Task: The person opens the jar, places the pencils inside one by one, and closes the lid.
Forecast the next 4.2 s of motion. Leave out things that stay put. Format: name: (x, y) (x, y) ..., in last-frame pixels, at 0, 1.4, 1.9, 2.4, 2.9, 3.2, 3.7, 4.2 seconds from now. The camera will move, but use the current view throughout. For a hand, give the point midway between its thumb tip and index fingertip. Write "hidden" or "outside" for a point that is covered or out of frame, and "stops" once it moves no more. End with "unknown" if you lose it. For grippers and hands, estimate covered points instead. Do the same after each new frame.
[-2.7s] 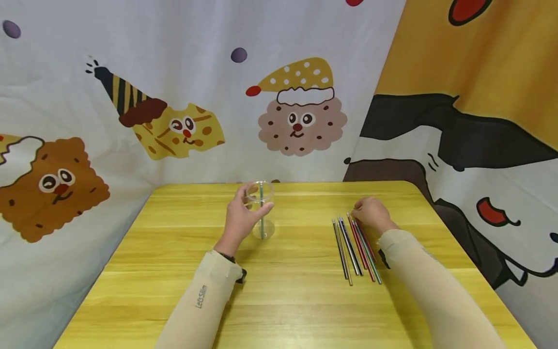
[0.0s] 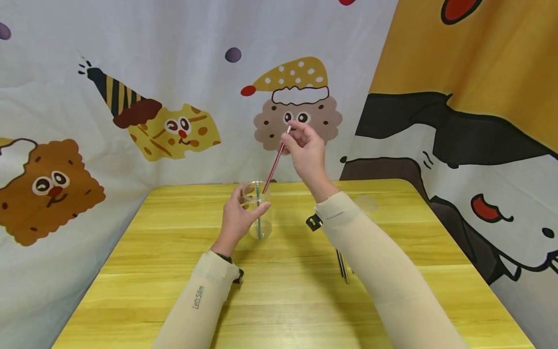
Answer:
red pencil: (276, 160) (258, 208) stops
right hand: (285, 128) (258, 181) (256, 187) (259, 185) (261, 184) (261, 184) (262, 180) (316, 186)

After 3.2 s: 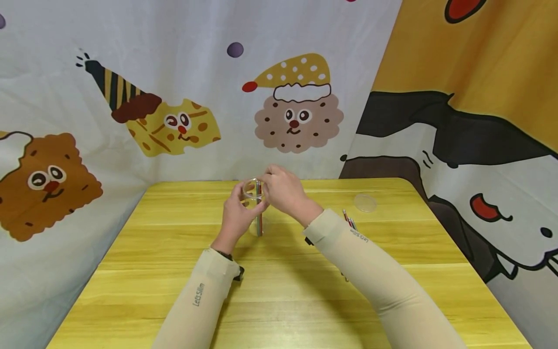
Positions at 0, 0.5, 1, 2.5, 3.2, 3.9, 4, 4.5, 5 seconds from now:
light blue pencil: hidden hidden (363, 251) (376, 249) (377, 245) (341, 191) (330, 183) (295, 149) (277, 165)
right hand: (262, 181) (263, 178) (317, 184) (362, 221) (362, 219) (344, 162) (338, 154) (319, 122) (286, 139)

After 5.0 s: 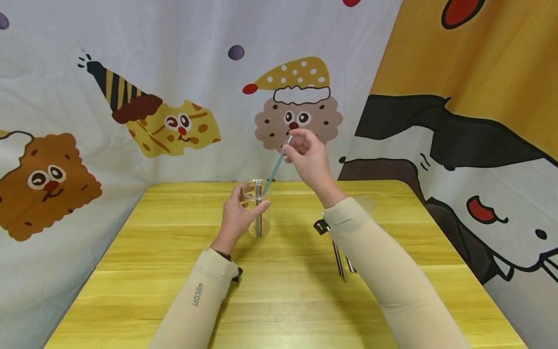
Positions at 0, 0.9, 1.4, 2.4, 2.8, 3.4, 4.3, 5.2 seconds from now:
light blue pencil: (277, 166) (262, 204) stops
right hand: (286, 140) (262, 175) (260, 183) (263, 183) (265, 181) (301, 187) (349, 220) (357, 227)

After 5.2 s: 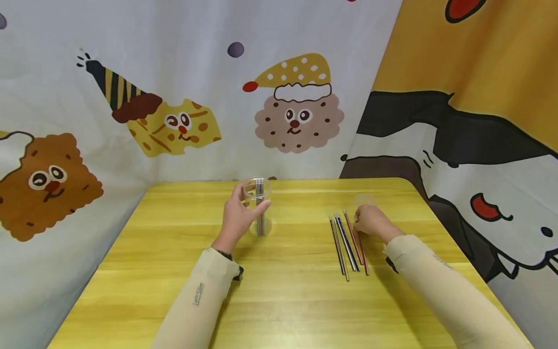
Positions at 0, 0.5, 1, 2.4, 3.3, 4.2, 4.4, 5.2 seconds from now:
red pencil: (362, 247) (375, 246) (375, 243) (274, 159) (270, 185) (266, 203) stops
right hand: (359, 225) (363, 224) (364, 222) (279, 131) (264, 161) (262, 178) (262, 180) (265, 182)

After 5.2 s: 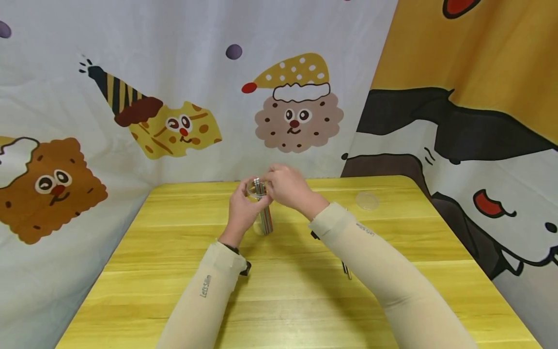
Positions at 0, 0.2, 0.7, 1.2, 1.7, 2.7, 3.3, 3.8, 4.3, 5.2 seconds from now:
red pencil: hidden hidden hidden hidden (354, 236) (356, 239) (364, 237) (363, 235) (360, 216) (291, 149)
right hand: (265, 182) (268, 181) (267, 179) (278, 177) (352, 206) (350, 215) (355, 221) (352, 219) (351, 193) (299, 119)

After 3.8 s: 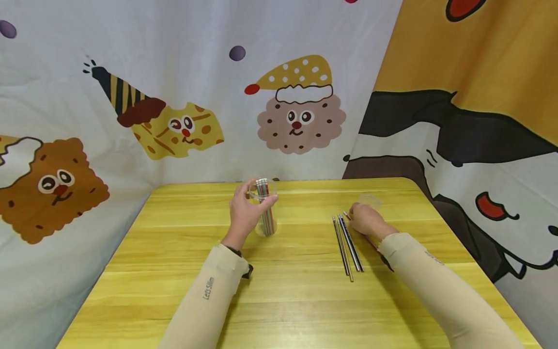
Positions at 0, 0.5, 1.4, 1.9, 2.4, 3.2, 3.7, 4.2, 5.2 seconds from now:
red pencil: (365, 237) (362, 218) (294, 151) (272, 155) (259, 178) (261, 206) stops
right hand: (354, 221) (353, 195) (302, 120) (276, 128) (258, 152) (254, 180) (254, 184) (261, 181) (326, 188)

